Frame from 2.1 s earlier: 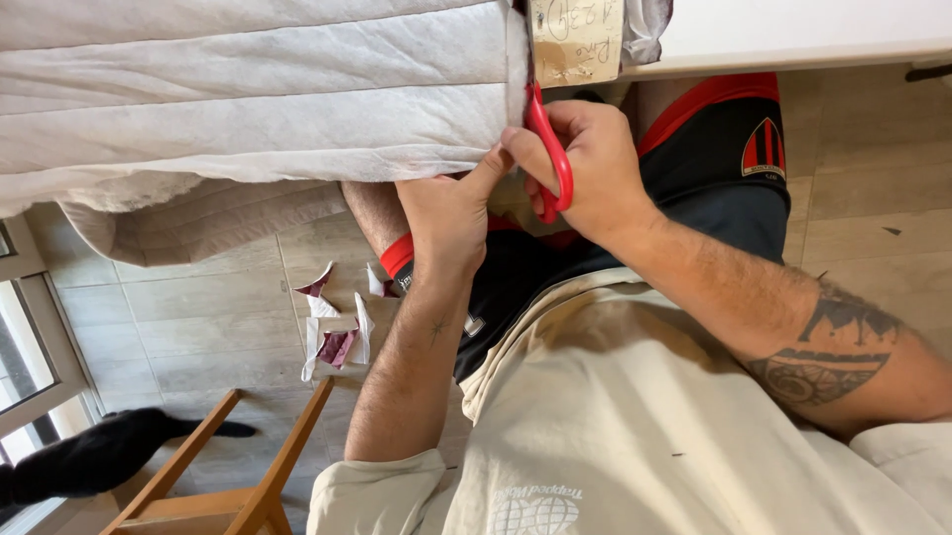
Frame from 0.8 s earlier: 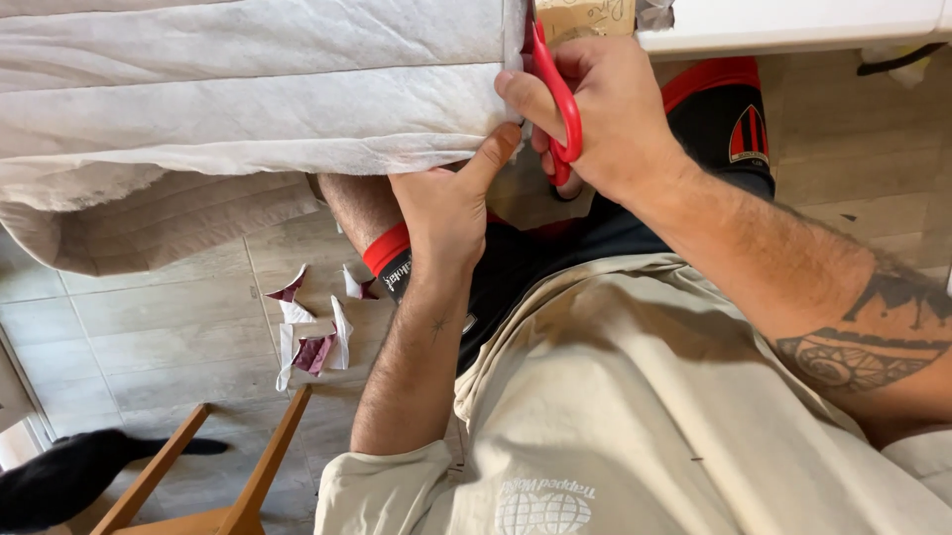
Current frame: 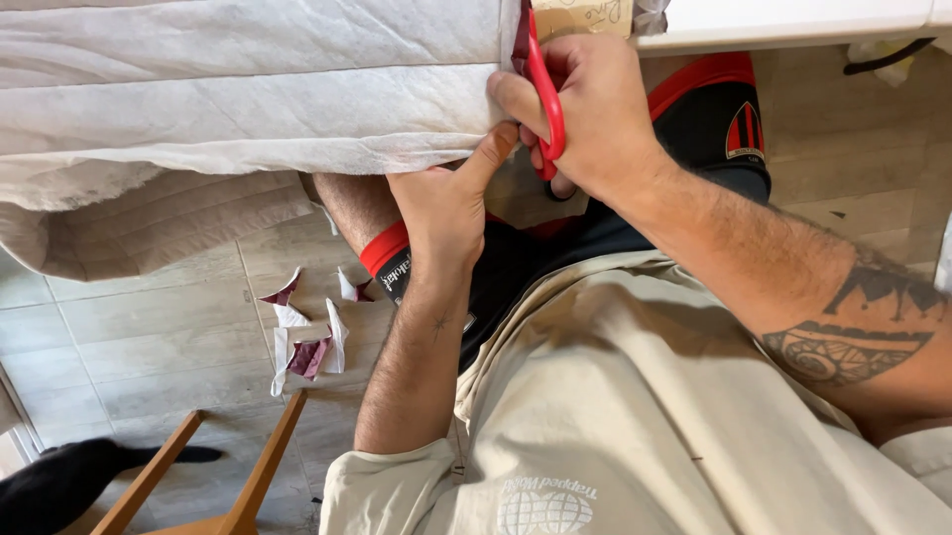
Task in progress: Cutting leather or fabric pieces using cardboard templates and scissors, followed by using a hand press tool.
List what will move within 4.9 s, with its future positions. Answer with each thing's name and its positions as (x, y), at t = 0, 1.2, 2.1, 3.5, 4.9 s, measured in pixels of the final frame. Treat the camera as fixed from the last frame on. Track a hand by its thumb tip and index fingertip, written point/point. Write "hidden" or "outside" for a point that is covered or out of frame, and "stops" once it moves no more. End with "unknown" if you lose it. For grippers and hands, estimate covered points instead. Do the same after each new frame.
red-handled scissors: (541, 77) (805, 99) outside outside outside
large white and maroon quilted fabric: (253, 89) outside outside (179, 24) (224, 46)
small four-sided cardboard template: (583, 15) outside outside outside outside
left hand: (513, 116)/(474, 92) outside (613, 24)/(596, 11) (495, 80)/(425, 62) (510, 111)/(445, 82)
right hand: (494, 78)/(518, 117) (782, 170)/(757, 140) outside (557, 49)/(564, 92) (500, 14)/(518, 51)

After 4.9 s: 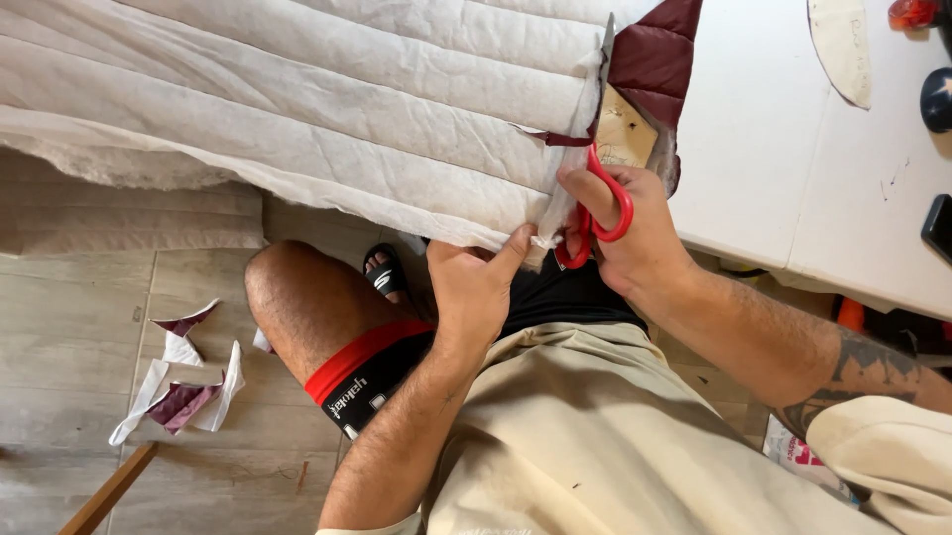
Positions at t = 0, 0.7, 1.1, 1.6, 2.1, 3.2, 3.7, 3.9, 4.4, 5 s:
red-handled scissors: (595, 163) (703, 289) (734, 175) (720, 159) (656, 125) (761, 215) (861, 255) (812, 263) (813, 250) (833, 108)
large white and maroon quilted fabric: (312, 104) (344, 110) stops
small four-sided cardboard template: (626, 134) (626, 134) (651, 156) (620, 173) (619, 166) (672, 268) hidden hidden hidden (729, 241)
small maroon quilted fabric piece: hidden hidden hidden hidden hidden (619, 267) (804, 318) (757, 324) (753, 317) (697, 218)
left hand: (537, 233)/(488, 195) (577, 261)/(555, 224) (639, 186)/(616, 188) (615, 196)/(574, 191) (606, 197)/(579, 234) (651, 300)/(622, 288) (797, 361)/(788, 358) (798, 380)/(779, 368) (776, 386)/(801, 388) (694, 275)/(645, 233)
right hand: (560, 173)/(562, 199) (691, 331)/(682, 315) (726, 219)/(750, 226) (724, 204)/(748, 207) (656, 179)/(687, 172) (771, 261)/(738, 251) (838, 307)/(785, 239) (795, 317)/(746, 273) (774, 299)/(767, 283) (826, 161)/(874, 111)

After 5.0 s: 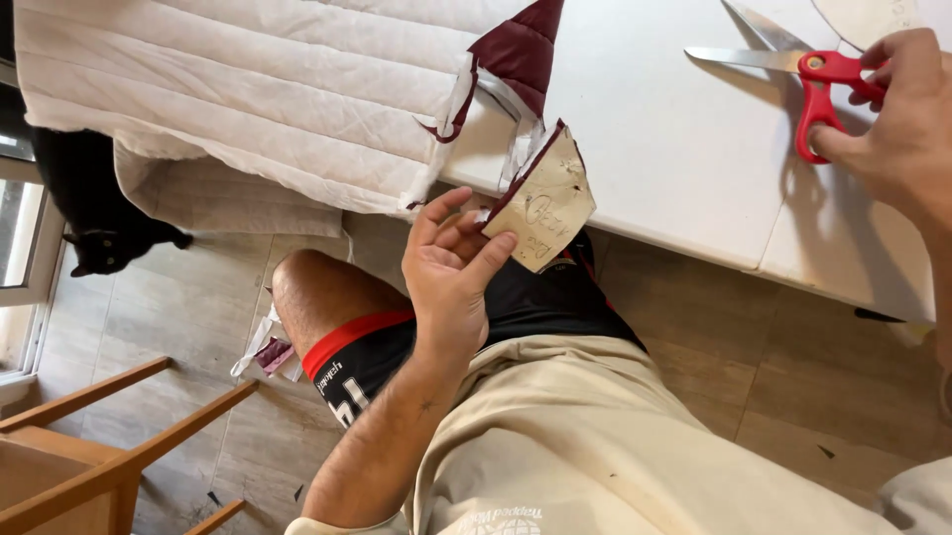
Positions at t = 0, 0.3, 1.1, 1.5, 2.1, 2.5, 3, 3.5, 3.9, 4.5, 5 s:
small four-sided cardboard template: (546, 204) (617, 193) (749, 184) (816, 218) (807, 234) (786, 194) (770, 183) (789, 191) (769, 194) (781, 202) (781, 223)
small maroon quilted fabric piece: (521, 181) (590, 163) (724, 160) (807, 183) (783, 177) (748, 138) (758, 126) (792, 161) (771, 149) (784, 161) (778, 164)
sewing pin: hidden hidden hidden hidden (878, 178) outside stops
left hand: (513, 239)/(468, 195) (575, 228)/(537, 189) (714, 179)/(703, 201) (802, 199)/(782, 227) (782, 195)/(763, 220) (753, 156)/(743, 179) (770, 168)/(757, 149) (783, 169)/(768, 138) (752, 177)/(753, 166) (773, 177)/(767, 174) (759, 187)/(756, 193)
right hand: (817, 135)/(871, 64) (726, 195)/(716, 148) (746, 216)/(742, 208) (827, 218)/(813, 213) (932, 163)/(927, 164) (951, 144)/(948, 142) (811, 203)/(825, 181) (833, 193)/(854, 195) (810, 196)/(830, 200) (824, 183)/(842, 182) (824, 194)/(823, 182)

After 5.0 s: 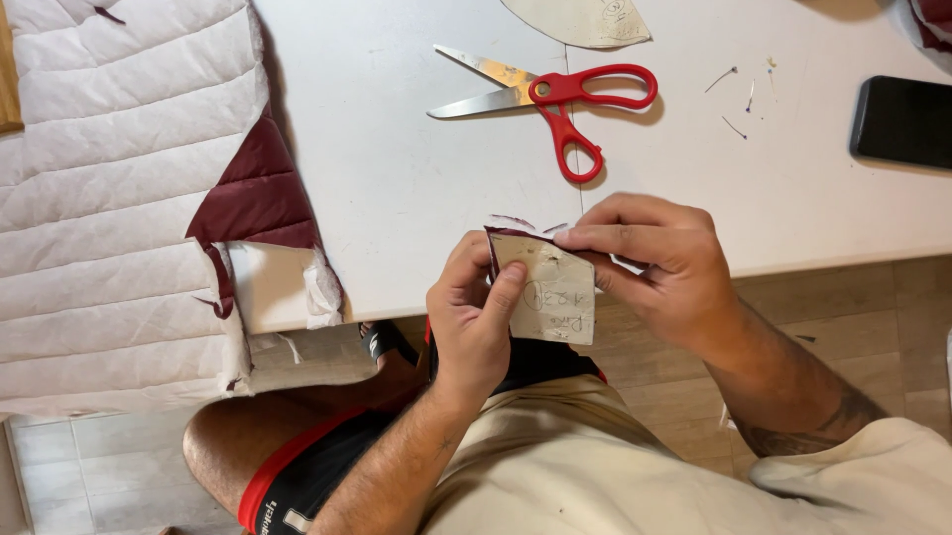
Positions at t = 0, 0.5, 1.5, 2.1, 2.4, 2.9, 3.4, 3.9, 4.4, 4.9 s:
small four-sided cardboard template: (550, 291) (565, 309) (544, 318) (552, 324) (545, 333) (560, 341) (556, 346) (497, 306) (532, 285) (561, 161)
small maroon quilted fabric piece: (524, 235) (536, 243) (557, 270) (538, 263) (534, 271) (558, 281) (559, 285) (510, 263) (489, 245) (496, 297)
left hand: (519, 261)/(523, 263) (535, 272)/(539, 283) (515, 268)/(533, 269) (515, 280)/(535, 278) (515, 280)/(537, 287) (527, 293)/(548, 308) (534, 301)/(548, 316) (457, 278)/(468, 280) (497, 270)/(483, 241) (473, 303)/(437, 255)
right hand: (574, 251)/(565, 243) (565, 267)/(571, 266) (566, 299)/(567, 310) (553, 269)/(556, 265) (553, 274)/(553, 276) (562, 281)/(577, 290) (572, 286)/(609, 293) (790, 104)/(787, 106) (554, 266)/(563, 266) (574, 281)/(552, 221)

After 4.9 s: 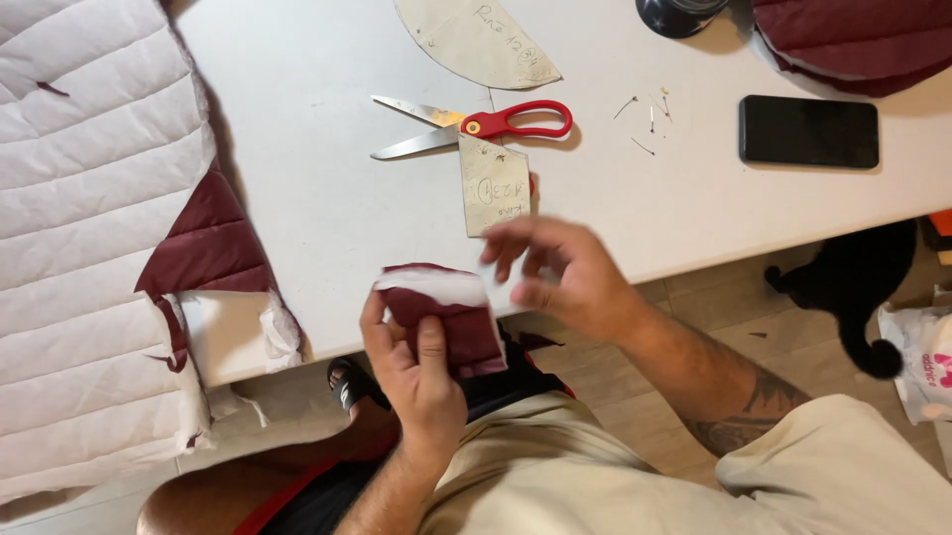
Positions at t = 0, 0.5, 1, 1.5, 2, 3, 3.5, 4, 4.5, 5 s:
small four-sided cardboard template: (494, 187) (494, 187) (494, 187) (494, 187) (489, 286) hidden hidden hidden hidden hidden
small maroon quilted fabric piece: (446, 315) (606, 192) hidden hidden hidden hidden hidden hidden hidden hidden
curved cardboard template: (473, 40) (473, 40) (473, 40) (473, 40) (473, 40) (415, 1) outside outside outside outside
left hand: (424, 322)/(386, 282) (477, 351)/(433, 295) (438, 376)/(413, 330) (312, 424)/(277, 392) (360, 426)/(335, 395) (444, 133)/(399, 68) (458, 152)/(411, 70) (30, 349)/outside outside outside
right hand: (510, 287)/(488, 239) (639, 179)/(651, 141) unknown

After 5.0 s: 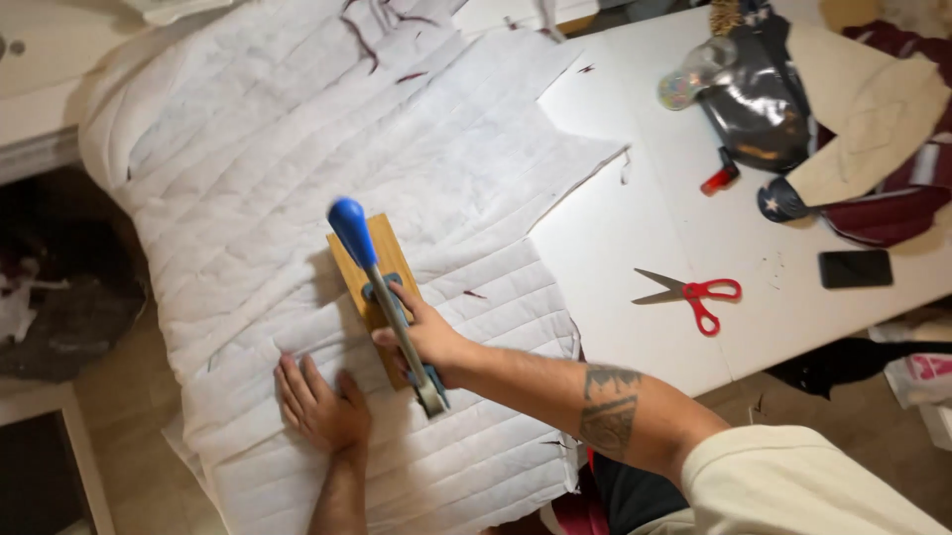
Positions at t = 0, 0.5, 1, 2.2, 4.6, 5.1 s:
large white and maroon quilted fabric: (335, 238) (335, 238) (335, 238) (425, 284) outside outside
blue hand press on wooden base: (387, 305) (627, 326) (690, 198) (679, 200) hidden hidden
left hand: (340, 373)/(306, 357) (361, 356)/(325, 340) (399, 359)/(353, 357) outside unknown
right hand: (374, 338)/(382, 284) (635, 344)/(631, 288) (696, 190)/(691, 169) (575, 381)/(587, 366) unknown

